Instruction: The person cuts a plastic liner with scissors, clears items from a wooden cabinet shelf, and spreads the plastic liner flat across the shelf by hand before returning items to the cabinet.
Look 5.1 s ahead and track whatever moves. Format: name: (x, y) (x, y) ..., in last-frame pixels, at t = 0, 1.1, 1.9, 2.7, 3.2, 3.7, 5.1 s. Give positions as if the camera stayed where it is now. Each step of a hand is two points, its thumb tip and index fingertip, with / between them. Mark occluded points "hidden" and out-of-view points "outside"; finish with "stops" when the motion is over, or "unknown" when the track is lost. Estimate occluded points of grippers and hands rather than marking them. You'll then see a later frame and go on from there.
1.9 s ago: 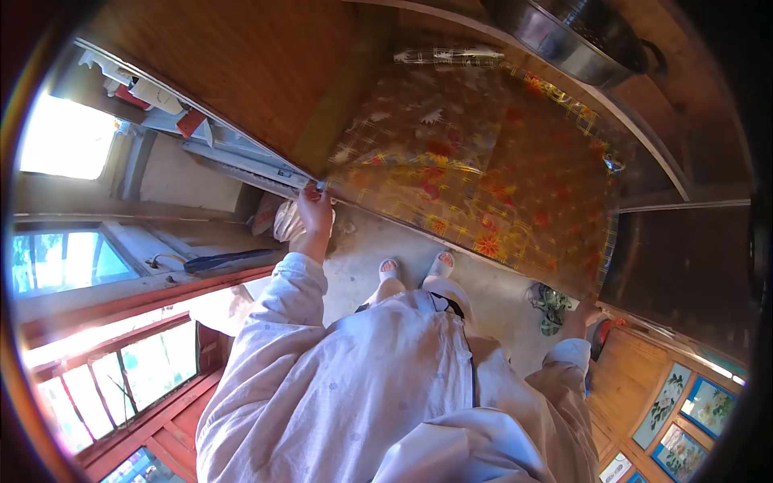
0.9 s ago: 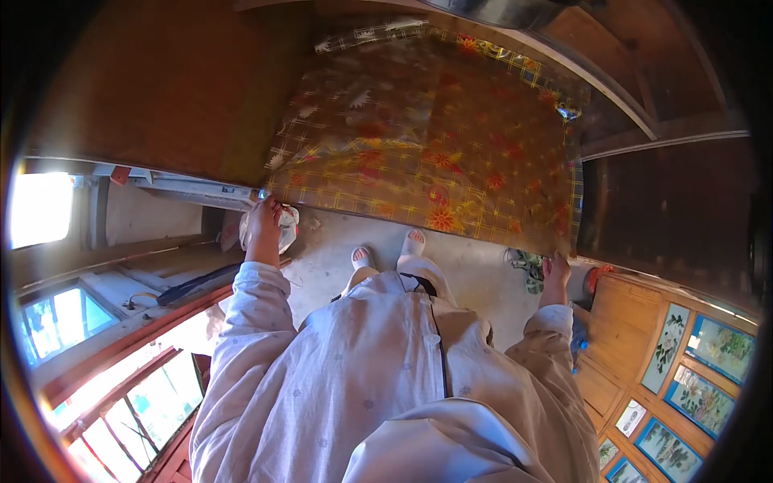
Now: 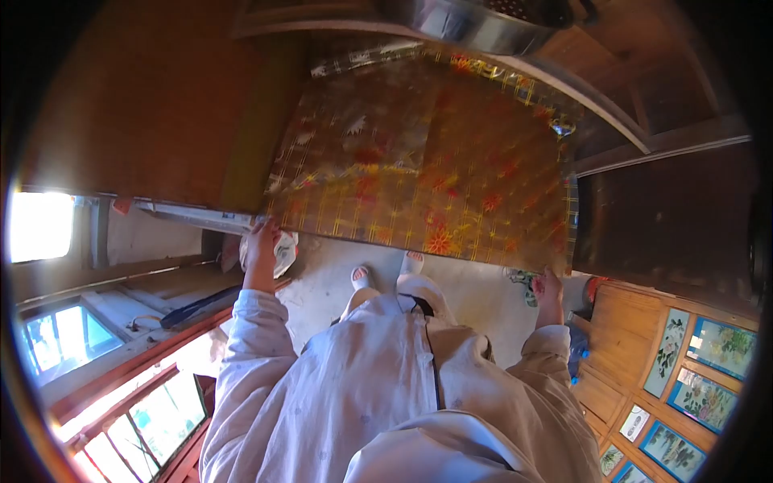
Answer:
clear floral plastic liner: (425, 163) (422, 165) (417, 166) (422, 156) (420, 148) (451, 159) (397, 153)
left hand: (271, 218)/(270, 220) (269, 218)/(275, 224) (268, 218)/(276, 228) (303, 201)/(291, 190) (316, 198)/(291, 183) (319, 199)/(298, 186) (303, 188)/(293, 186)
right hand: (549, 266)/(545, 269) (549, 265)/(546, 268) (550, 267)/(548, 270) (550, 266)/(545, 270) (439, 164)/(440, 165) (398, 188)/(399, 186) (425, 147)/(437, 136)

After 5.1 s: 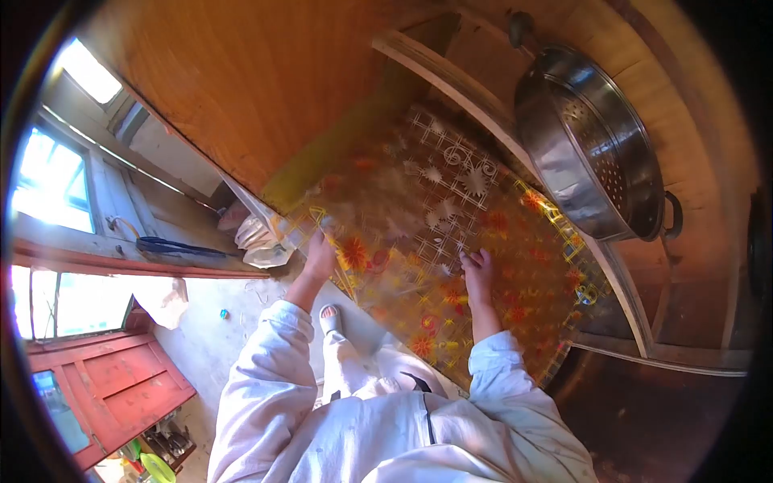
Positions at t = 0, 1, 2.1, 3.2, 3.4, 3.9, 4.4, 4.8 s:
clear floral plastic liner: (435, 248) (428, 246) (426, 237) (432, 223) (431, 226) (442, 221) (437, 225) (434, 233)
left hand: (336, 227)/(328, 216) (341, 192)/(344, 182) (396, 184)/(394, 173) (416, 130)/(407, 116) (418, 126)/(410, 113) (417, 131)/(409, 119) (394, 129)/(388, 123) (360, 188)/(351, 181)
right hand: (462, 255)/(476, 250) (491, 197)/(487, 198) (472, 191)/(482, 180) (476, 186)/(485, 174) (475, 192)/(488, 176) (467, 189)/(474, 172) (466, 198)/(478, 176) (480, 192)/(492, 178)

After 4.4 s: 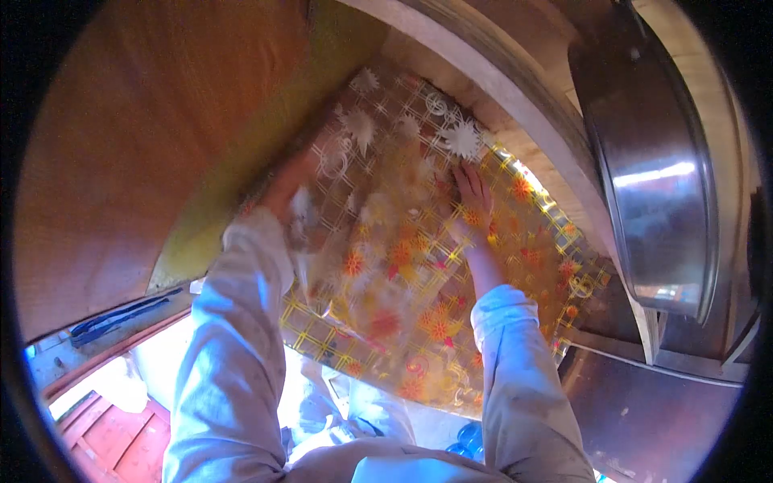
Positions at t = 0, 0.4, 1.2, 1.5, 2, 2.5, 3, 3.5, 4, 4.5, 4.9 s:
clear floral plastic liner: (411, 248) (403, 254) (418, 261) (418, 261) (421, 260) (421, 259) (429, 261) (441, 277) (451, 288) (448, 282) (448, 279)
left hand: (333, 118)/(323, 108) (294, 219)/(282, 206) (282, 211)/(279, 209) (290, 209)/(288, 211) (289, 212)/(282, 209) (293, 212)/(284, 208) (285, 210)/(275, 199) (280, 198)/(282, 199) (295, 195)/(298, 193) (298, 237)/(304, 243) (293, 187)/(279, 162)
right hand: (443, 200)/(458, 169) (459, 188)/(474, 167) (542, 243)/(550, 230) (553, 254)/(561, 244) (565, 262)/(575, 258) (567, 270)/(581, 267) (553, 298)/(568, 299) (549, 311)/(566, 315) (514, 399)/(534, 394) (457, 402)/(461, 397) (457, 393)/(460, 391)

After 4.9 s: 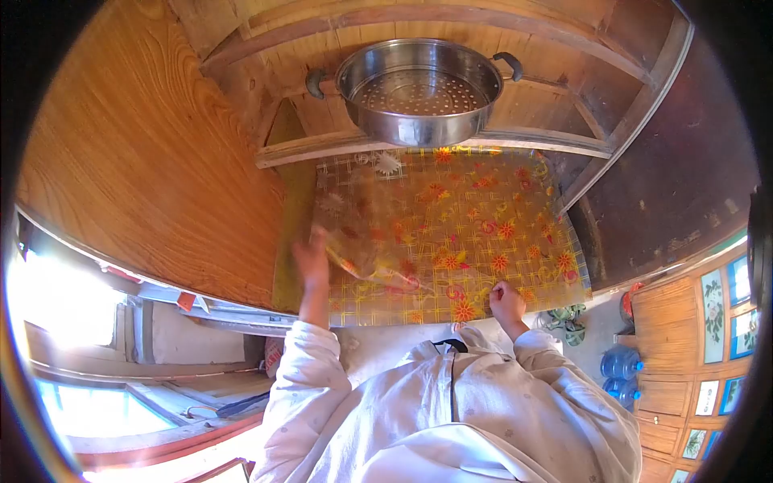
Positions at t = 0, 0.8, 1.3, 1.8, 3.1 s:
clear floral plastic liner: (441, 235) (441, 236) (427, 239) (421, 242) (421, 242)
left hand: (321, 242)/(308, 237) (341, 278)/(334, 272) (357, 294)/(346, 291) (352, 344)/(349, 340) (191, 304)/(199, 300)

